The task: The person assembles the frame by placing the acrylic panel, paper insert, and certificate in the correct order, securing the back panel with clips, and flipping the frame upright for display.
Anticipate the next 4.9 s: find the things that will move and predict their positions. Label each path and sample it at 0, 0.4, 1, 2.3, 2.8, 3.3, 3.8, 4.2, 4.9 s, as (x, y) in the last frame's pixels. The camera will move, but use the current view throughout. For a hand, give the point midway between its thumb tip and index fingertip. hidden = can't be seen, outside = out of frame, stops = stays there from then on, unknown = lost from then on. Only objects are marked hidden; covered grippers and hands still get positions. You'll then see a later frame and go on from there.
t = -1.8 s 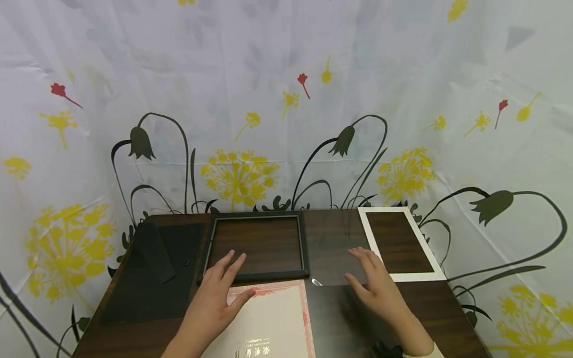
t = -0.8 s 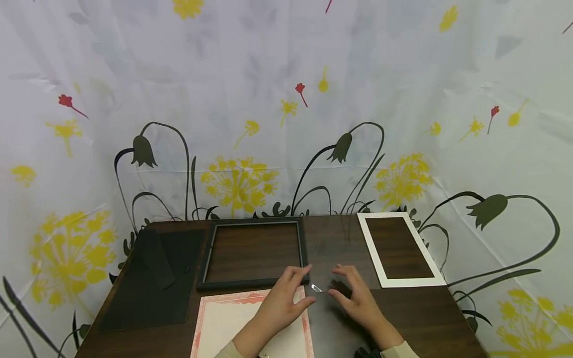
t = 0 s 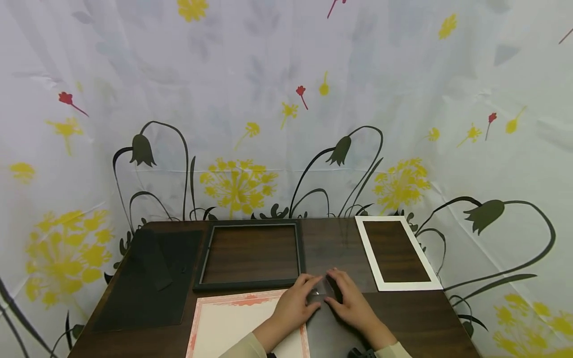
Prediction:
clear acrylic panel: (334, 253) (334, 253) (334, 252) (334, 256) (336, 254) (342, 259) (333, 262) (318, 268) (301, 296)
left hand: (310, 287) (306, 286) (305, 292) (305, 291) (305, 293) (305, 289) (294, 280) (270, 274) (228, 304)
right hand: (315, 282) (313, 285) (313, 287) (323, 296) (332, 284) (338, 294) (336, 294) (331, 299) (333, 313)

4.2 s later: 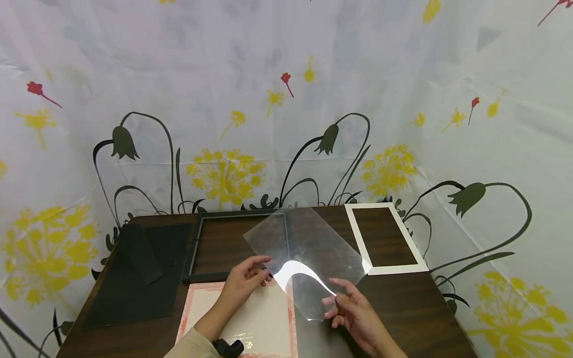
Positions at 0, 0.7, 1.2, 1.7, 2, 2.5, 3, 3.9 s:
clear acrylic panel: (307, 257) (290, 285) (275, 283) (271, 274) (264, 264) (253, 240) (246, 241) (253, 241)
black picture frame: (240, 245) (240, 245) (240, 245) (240, 245) (240, 245) (240, 245) (240, 245) (253, 242)
left hand: (260, 265) (219, 296) (212, 301) (213, 293) (206, 285) (199, 258) stops
right hand: (321, 286) (323, 299) (316, 283) (308, 285) (300, 283) (288, 251) (280, 242) (286, 240)

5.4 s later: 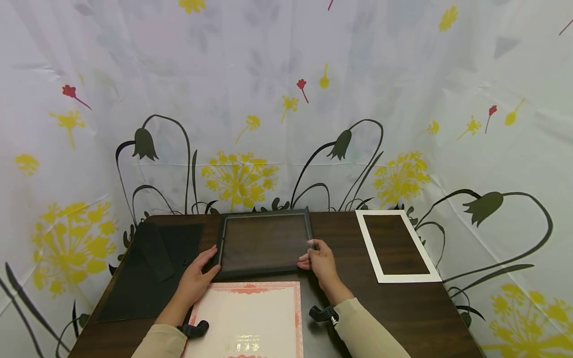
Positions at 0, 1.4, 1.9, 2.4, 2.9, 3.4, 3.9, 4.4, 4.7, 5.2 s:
right hand: (297, 245) (296, 245) (297, 247) (296, 250) (299, 247) (303, 251) (312, 258) (342, 258) (365, 254) (394, 255)

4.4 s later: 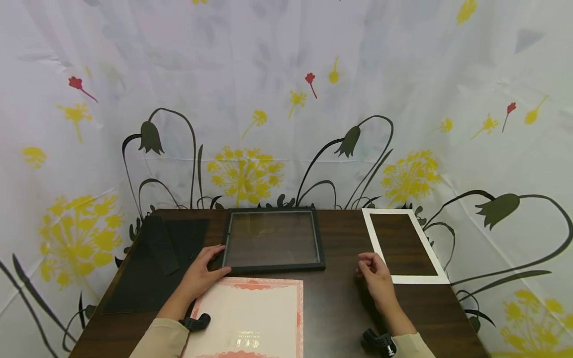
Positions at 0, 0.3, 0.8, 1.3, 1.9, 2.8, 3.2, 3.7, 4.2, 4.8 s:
right hand: (347, 258) (371, 254) (401, 256) (415, 268) (422, 282) (423, 281) (426, 282) (436, 276) (427, 271) (412, 278)

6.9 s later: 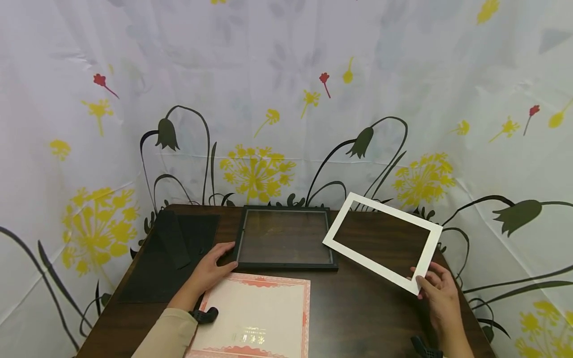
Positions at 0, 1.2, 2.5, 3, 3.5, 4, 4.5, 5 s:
white paper mat insert: (382, 240) (370, 245) (340, 237) (312, 236) (300, 237) (295, 237) stops
left hand: (227, 251) (234, 253) (235, 254) stops
right hand: (408, 266) (402, 268) (373, 250) (345, 251) (333, 253) (328, 255) (326, 260) (319, 271)

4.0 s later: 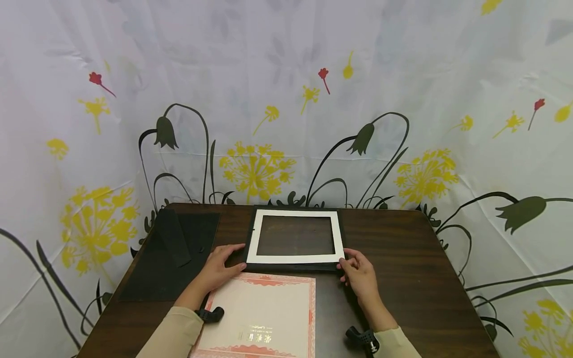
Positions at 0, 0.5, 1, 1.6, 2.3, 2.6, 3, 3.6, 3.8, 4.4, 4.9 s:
red-bordered certificate: (261, 314) (261, 314) (261, 314) (259, 314) (270, 317) (270, 317) (293, 321) (337, 316) (348, 316) (382, 316) (385, 316)
right hand: (328, 254) (327, 258) (319, 269) (291, 310) (313, 315) (310, 314) (330, 318) (365, 313) (379, 315) (419, 327) (423, 328)

